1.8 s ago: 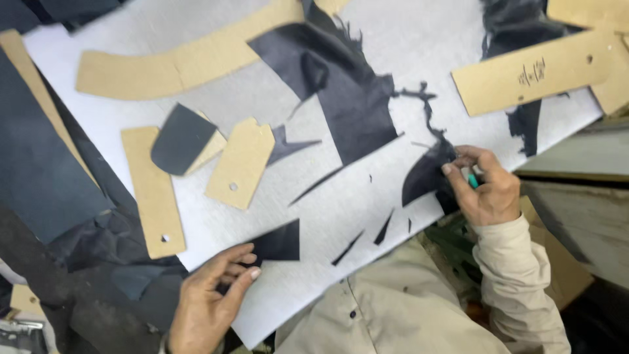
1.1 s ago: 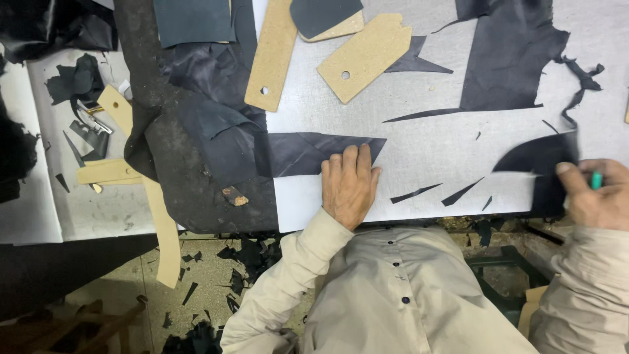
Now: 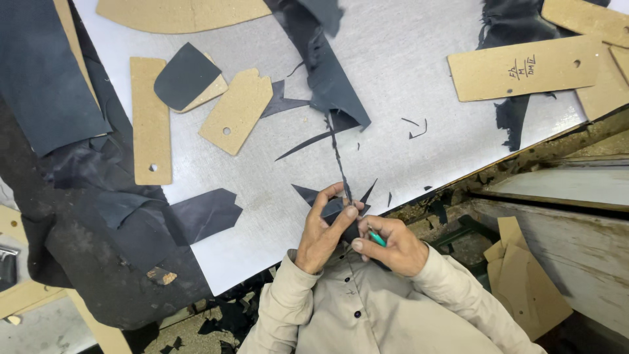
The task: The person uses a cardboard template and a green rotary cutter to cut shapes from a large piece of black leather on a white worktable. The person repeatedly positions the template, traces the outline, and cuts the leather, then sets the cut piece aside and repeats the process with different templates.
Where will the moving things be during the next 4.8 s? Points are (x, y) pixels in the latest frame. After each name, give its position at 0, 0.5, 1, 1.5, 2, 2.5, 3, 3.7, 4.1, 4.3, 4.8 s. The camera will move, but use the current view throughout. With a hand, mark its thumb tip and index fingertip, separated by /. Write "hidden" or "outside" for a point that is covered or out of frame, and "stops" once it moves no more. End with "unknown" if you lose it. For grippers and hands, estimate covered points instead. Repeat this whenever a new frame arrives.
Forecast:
green cutter: (376, 238) (484, 171) (550, 207) (454, 172) (415, 222) (318, 141) (281, 114) (397, 182) (457, 169) (477, 167) (486, 136)
black leather piece: (324, 69) (345, 62) (334, 50) (344, 62) (344, 62) (344, 62) (344, 62) (335, 73) (396, 133) (408, 137) (362, 172)
curved black leather scrap: (339, 213) (443, 171) (513, 192) (425, 178) hidden hidden hidden hidden hidden hidden hidden
pointed black leather offcut: (309, 195) (309, 195) (309, 195) (327, 211) hidden hidden hidden hidden hidden hidden hidden
tag-shaped cardboard template: (237, 111) (237, 111) (237, 111) (237, 111) (237, 111) (237, 101) (179, 82) stops
left hand: (351, 208)/(343, 183) (368, 100)/(355, 64) (367, 109)/(350, 62) (335, 238)/(324, 205) (324, 227)/(319, 205) (242, 132)/(206, 99) (237, 159)/(225, 140) (345, 145)/(347, 138) (351, 125)/(317, 108) (352, 110)/(324, 93) (275, 194)/(269, 187)
right hand: (359, 245)/(359, 243) (481, 163)/(479, 164) (539, 190)/(535, 190) (437, 168)/(441, 163) (391, 223)/(394, 201) (309, 146)/(316, 134) (282, 125)/(285, 117) (386, 172)/(377, 170) (427, 169)/(427, 163) (445, 163)/(447, 152) (444, 133)/(447, 130)

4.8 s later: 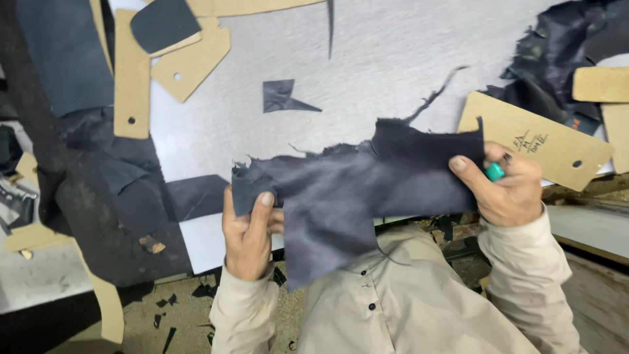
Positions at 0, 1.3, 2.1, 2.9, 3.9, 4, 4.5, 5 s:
green cutter: (495, 171) (405, 178) (545, 229) (623, 216) (438, 162) (434, 163) (420, 182) (424, 182)
cardboard template with handwriting: (536, 140) (536, 140) (536, 140) (523, 144) (342, 162) stops
black leather piece: (354, 187) (316, 164) (303, 144) stops
left hand: (267, 192)/(263, 183) (297, 193)/(245, 158) (355, 243)/(343, 212) (425, 217)/(403, 182) (299, 202)/(287, 189) (297, 201)/(287, 188) (292, 202)/(279, 190) (293, 194)/(280, 185)
right hand: (451, 159)/(456, 156) (391, 179)/(403, 150) (526, 205)/(547, 193) (589, 197)/(594, 196) (411, 160)/(414, 146) (409, 161)/(412, 145) (409, 176)/(410, 154) (413, 178)/(410, 156)

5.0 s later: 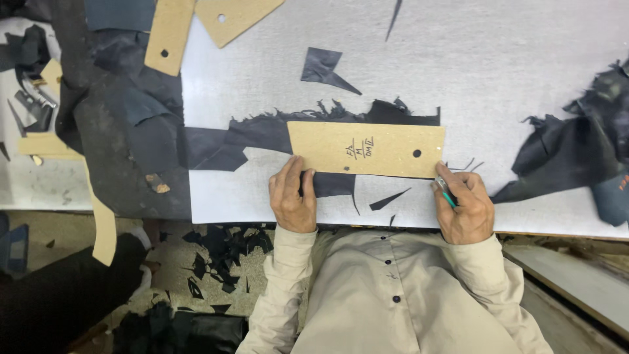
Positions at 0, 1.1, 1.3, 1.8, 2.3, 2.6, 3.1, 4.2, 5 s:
green cutter: (447, 196) (435, 201) (433, 200) (446, 121) (441, 123) (445, 121) (440, 188) hidden (576, 194)
left hand: (309, 172)/(299, 159) (305, 175)/(298, 167) (304, 175)/(297, 167) (356, 168)/(314, 144) (360, 166)/(326, 139) (359, 167)/(328, 139) (361, 165)/(328, 137) (335, 156)/(332, 113) (333, 163)/(336, 120)
right hand: (436, 188)/(441, 165) (433, 197)/(437, 168) (430, 197)/(436, 168) (431, 126)/(445, 109) (425, 129)/(432, 121) (434, 122)/(447, 120) (427, 181)/(439, 156) (402, 188)/(386, 171) (504, 190)/(484, 174)

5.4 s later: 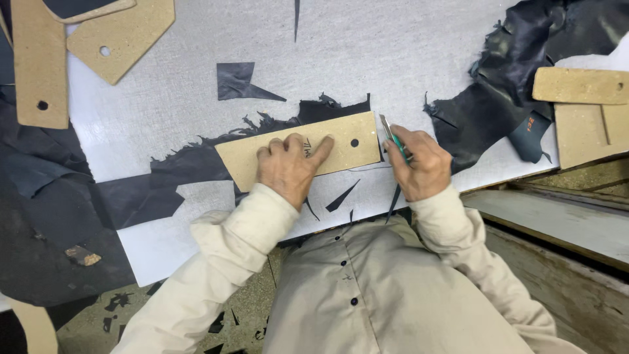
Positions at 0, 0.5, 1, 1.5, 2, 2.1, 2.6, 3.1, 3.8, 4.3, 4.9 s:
green cutter: (397, 144) (389, 191) (365, 165) (339, 137) (432, 108) (441, 146) (343, 176) (264, 201) (357, 149) (511, 142) (497, 158)
cardboard template with handwriting: (300, 150) (302, 155) (312, 149) (311, 158) (302, 156) (303, 155) (333, 146) (331, 153) (307, 148) (474, 74) (452, 88)
black leather piece: (270, 125) (270, 125) (270, 125) (270, 125) (270, 125) (270, 125) (270, 125) (270, 125) (270, 125) (297, 151) (264, 157)
fringed leather offcut: hidden hidden hidden hidden hidden hidden hidden hidden (139, 182) (133, 82) (133, 82)
left hand: (296, 160)/(324, 134) (309, 170)/(342, 136) (354, 229)/(327, 168) (355, 241)/(328, 180) (349, 238)/(322, 166) (336, 234)/(318, 167) (326, 136)/(313, 113) (343, 135)/(323, 112) (218, 159)/(201, 149) (247, 161)/(212, 149) (210, 166)/(188, 146)
right hand: (391, 143)/(395, 127) (394, 200)/(392, 186) (274, 143)/(258, 131) (287, 151)/(269, 137) (441, 117)/(437, 108) (427, 142)/(429, 131) (249, 180)/(250, 167) (274, 220)/(268, 203) (336, 169)/(354, 115) (485, 132)/(491, 135) (476, 139)/(482, 128)

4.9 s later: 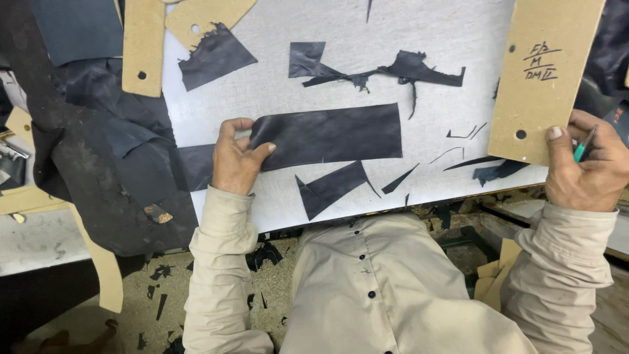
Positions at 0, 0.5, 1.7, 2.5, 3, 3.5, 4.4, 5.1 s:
green cutter: (581, 149) (419, 112) (357, 182) (582, 210) (540, 158) (504, 184) (437, 173) (503, 107)
cardboard template with handwriting: (544, 67) (355, 140) (89, 106) stops
black leather piece: (327, 136) (272, 137) (96, 146) stops
small forked leather scrap: (309, 60) (309, 60) (309, 60) (317, 61) (394, 250) hidden hidden hidden
large ragged black leather hide: (604, 84) (604, 84) (604, 84) (604, 84) outside outside (376, 121) (376, 127)
wedge-shaped leather offcut: (331, 189) (331, 189) (328, 193) (550, 167) outside outside hidden hidden
thin ragged leather strip: (405, 69) (405, 69) (405, 69) (429, 66) (380, 222) hidden hidden hidden
tag-shaped black leather piece: (197, 166) (197, 166) (227, 163) (153, 102) stops
left hand: (271, 144)/(253, 124) (269, 136)/(259, 116) (222, 173)/(210, 148) (313, 86)/(304, 51) (376, 261)/(378, 255) (490, 158)/(468, 142) (291, 148)/(276, 128) (414, 138)/(386, 74)
right hand: (556, 129)/(565, 117) (400, 130)/(399, 122) (342, 194)/(352, 159) (562, 187)/(559, 185) (515, 150)/(533, 163) (493, 178)/(511, 162) (414, 170)/(434, 152) (488, 98)/(511, 76)

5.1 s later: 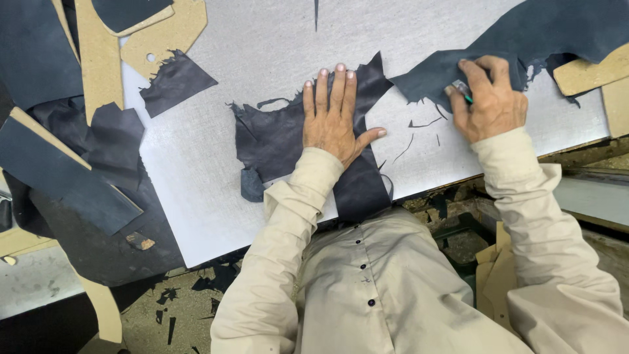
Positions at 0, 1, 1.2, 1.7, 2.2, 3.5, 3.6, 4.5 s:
green cutter: (466, 95) outside (425, 111) (450, 131) (382, 163) (436, 199) (429, 193) (445, 191)
large ragged black leather hide: (329, 133) (307, 91) (301, 90) (314, 95) (313, 114) (321, 129) stops
left hand: (384, 135)/(348, 77) (246, 114)/(225, 115) (251, 139)/(222, 125) (269, 167)/(216, 135) (274, 181)/(240, 154) (380, 207)/(353, 185) (385, 199)/(355, 184) (391, 248)/(395, 249)
right hand: (451, 88)/(468, 64) (392, 2)/outside (398, 111)/(415, 85) (424, 136)/(433, 139) (375, 155)/(374, 125) (417, 189)/(432, 171) (405, 189)/(423, 180) (417, 180)/(418, 172)

